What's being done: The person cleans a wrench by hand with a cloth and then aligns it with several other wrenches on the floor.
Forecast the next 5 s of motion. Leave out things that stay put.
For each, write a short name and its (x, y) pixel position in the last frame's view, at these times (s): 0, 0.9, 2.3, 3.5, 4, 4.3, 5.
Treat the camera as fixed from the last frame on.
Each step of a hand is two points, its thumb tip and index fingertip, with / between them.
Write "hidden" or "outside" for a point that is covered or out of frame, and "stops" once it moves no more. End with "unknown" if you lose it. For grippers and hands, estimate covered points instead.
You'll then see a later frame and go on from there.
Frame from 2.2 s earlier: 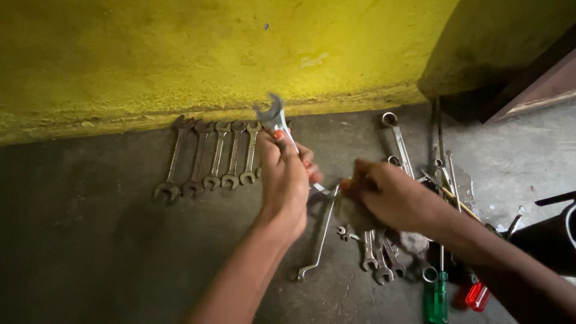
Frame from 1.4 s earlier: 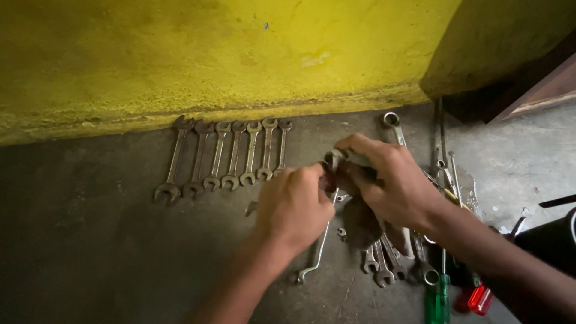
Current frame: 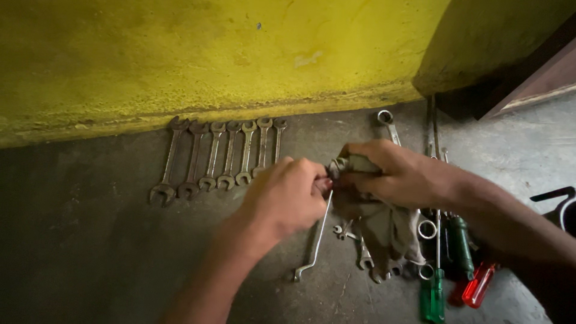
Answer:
shiny silver open-ended wrench: (306, 183) (310, 183) (333, 183) (316, 181) (300, 179) (313, 183) (310, 164)
dirty grey cloth: (383, 212) (396, 207) (372, 185) (366, 193) (371, 206) (364, 195) (382, 146)
left hand: (303, 198)/(314, 205) (315, 197)/(328, 195) (339, 188)/(341, 192) (324, 191)/(329, 196) (308, 199)/(320, 198) (331, 191)/(333, 193) (309, 152)/(316, 127)
right hand: (351, 185)/(347, 186) (358, 186)/(346, 185) (370, 127)/(371, 148) (357, 145)/(361, 157) (341, 179)/(325, 176) (361, 148)/(353, 164) (405, 83)/(376, 81)

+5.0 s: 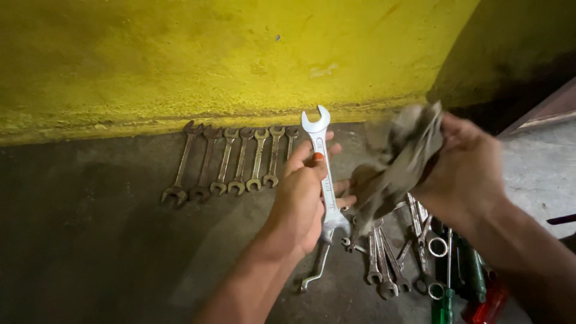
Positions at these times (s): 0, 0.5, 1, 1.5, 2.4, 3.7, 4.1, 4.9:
shiny silver open-ended wrench: (326, 176) (349, 165) (342, 183) (322, 184) (340, 176) (337, 186) (325, 190) (295, 142)
dirty grey cloth: (400, 162) (360, 196) (363, 210) (373, 229) (347, 180) (389, 198) (387, 229) (406, 179)
left hand: (325, 164)/(332, 139) (328, 146)/(349, 147) (318, 144)/(330, 141) (286, 134)/(298, 135) (310, 131)/(328, 127) (310, 204)/(307, 197) (294, 194)/(300, 186) (270, 158)/(274, 150)
right hand: (425, 102)/(398, 99) (353, 164)/(341, 162) (325, 173)/(326, 189) (340, 210)/(341, 214) (325, 164)/(323, 172) (381, 151)/(381, 161) (378, 203)/(374, 208) (413, 147)/(416, 149)

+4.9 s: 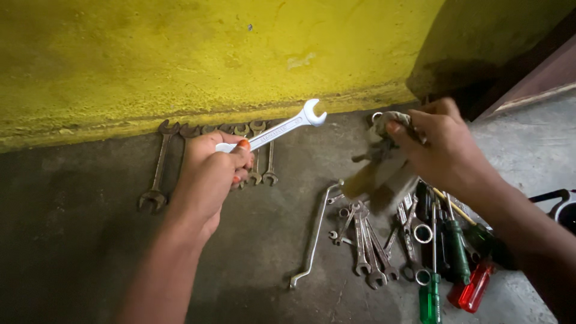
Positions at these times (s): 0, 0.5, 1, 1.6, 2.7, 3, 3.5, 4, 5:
shiny silver open-ended wrench: (270, 135) (272, 137) (299, 153) (299, 165) (300, 156) (315, 154) (302, 189) (308, 168) (325, 130)
dirty grey cloth: (384, 167) (382, 147) (341, 138) (358, 181) (363, 176) (364, 169) (365, 208) (351, 175) (374, 148)
left hand: (245, 153)/(249, 145) (251, 153)/(254, 145) (288, 170)/(287, 162) (279, 180)/(282, 172) (297, 147)/(291, 157) (309, 147)/(301, 158) (296, 178)/(287, 193) (300, 159)/(287, 176) (314, 119)/(294, 143)
right hand: (389, 134)/(393, 136) (430, 100)/(411, 105) (347, 143)/(354, 125) (351, 164)/(343, 162) (360, 147)/(350, 147) (370, 120)/(356, 127) (348, 193)/(339, 190) (353, 152)/(344, 143) (362, 109)/(357, 126)

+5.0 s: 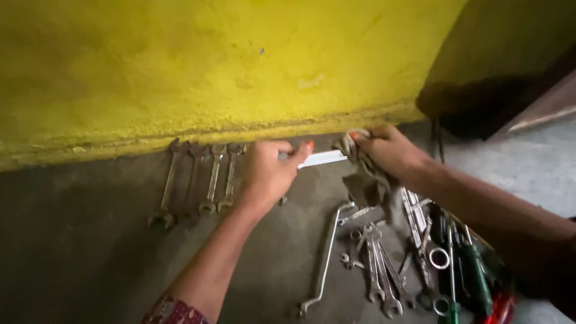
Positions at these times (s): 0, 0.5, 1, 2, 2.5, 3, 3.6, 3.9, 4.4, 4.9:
shiny silver open-ended wrench: (322, 158) (318, 157) (331, 150) (335, 164) (336, 165) (333, 170) (328, 159) (324, 153) (299, 149) (301, 158)
dirty grey cloth: (371, 176) (377, 188) (369, 181) (380, 203) (383, 208) (390, 223) (382, 212) (371, 208) (354, 202) (354, 205)
left hand: (311, 148)/(292, 170) (305, 133)/(300, 152) (306, 140)/(311, 132) (327, 162)/(315, 144) (325, 159)/(318, 138) (322, 165)/(316, 146) (316, 146)/(312, 136) (313, 138)/(312, 128) (286, 137)/(282, 130) (288, 148)/(287, 139)
right hand: (359, 138)/(354, 153) (368, 148)/(360, 141) (374, 166)/(366, 175) (373, 176)/(367, 190) (372, 183)/(362, 191) (364, 185)/(362, 204) (367, 185)/(362, 202) (366, 190)/(351, 189) (341, 166)/(330, 179) (343, 184)/(343, 196)

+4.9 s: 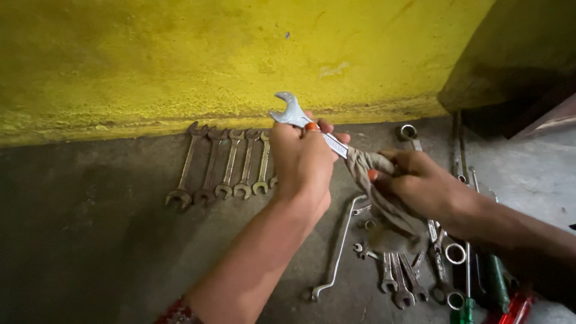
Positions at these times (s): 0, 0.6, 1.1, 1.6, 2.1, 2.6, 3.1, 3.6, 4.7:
shiny silver open-ended wrench: (332, 143) (321, 141) (303, 128) (314, 180) (304, 186) (309, 186) (310, 187) (311, 181) (317, 176)
dirty grey cloth: (385, 196) (369, 186) (396, 160) (371, 182) (368, 201) (384, 207) (369, 201) (374, 200) (376, 198)
left hand: (320, 132)/(319, 122) (300, 124)/(302, 115) (307, 135)/(318, 135) (344, 184)/(347, 187) (335, 199)/(327, 197) (344, 195)/(346, 197) (337, 199)/(340, 197) (338, 192)/(343, 190) (347, 186)/(358, 189)
right hand: (374, 173)/(373, 186) (361, 165)/(357, 181) (409, 143)/(392, 127) (358, 156)/(356, 157) (361, 185)/(357, 178) (365, 175)/(368, 193) (366, 188)/(353, 181) (367, 178)/(357, 176) (377, 185)/(363, 183)

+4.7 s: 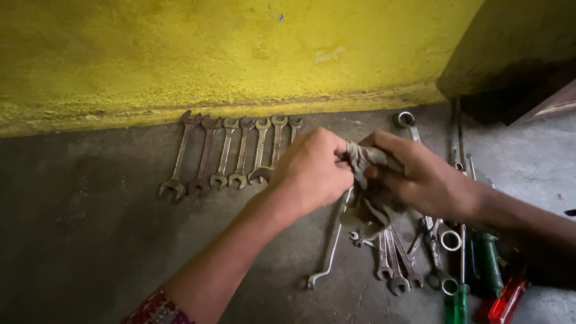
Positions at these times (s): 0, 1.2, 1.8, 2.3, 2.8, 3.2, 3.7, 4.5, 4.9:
shiny silver open-ended wrench: (311, 164) (321, 162) (308, 176) (304, 202) (315, 204) (311, 206) (314, 205) (283, 215) (296, 211)
dirty grey cloth: (371, 184) (394, 195) (364, 187) (361, 200) (370, 211) (367, 233) (370, 232) (388, 161) (350, 191)
left hand: (341, 173)/(353, 176) (354, 172)/(358, 177) (342, 184)/(345, 186) (327, 199)/(326, 203) (330, 205)/(336, 209) (319, 215)/(328, 220) (331, 215)/(336, 222) (322, 191)/(314, 195) (327, 204)/(328, 213)
right hand: (371, 171)/(357, 170) (378, 164)/(378, 173) (367, 171)/(361, 173) (357, 176)/(347, 188) (355, 189)/(362, 209) (359, 221)/(341, 220) (360, 208)/(355, 214) (416, 153)/(386, 147) (374, 216)/(365, 201)

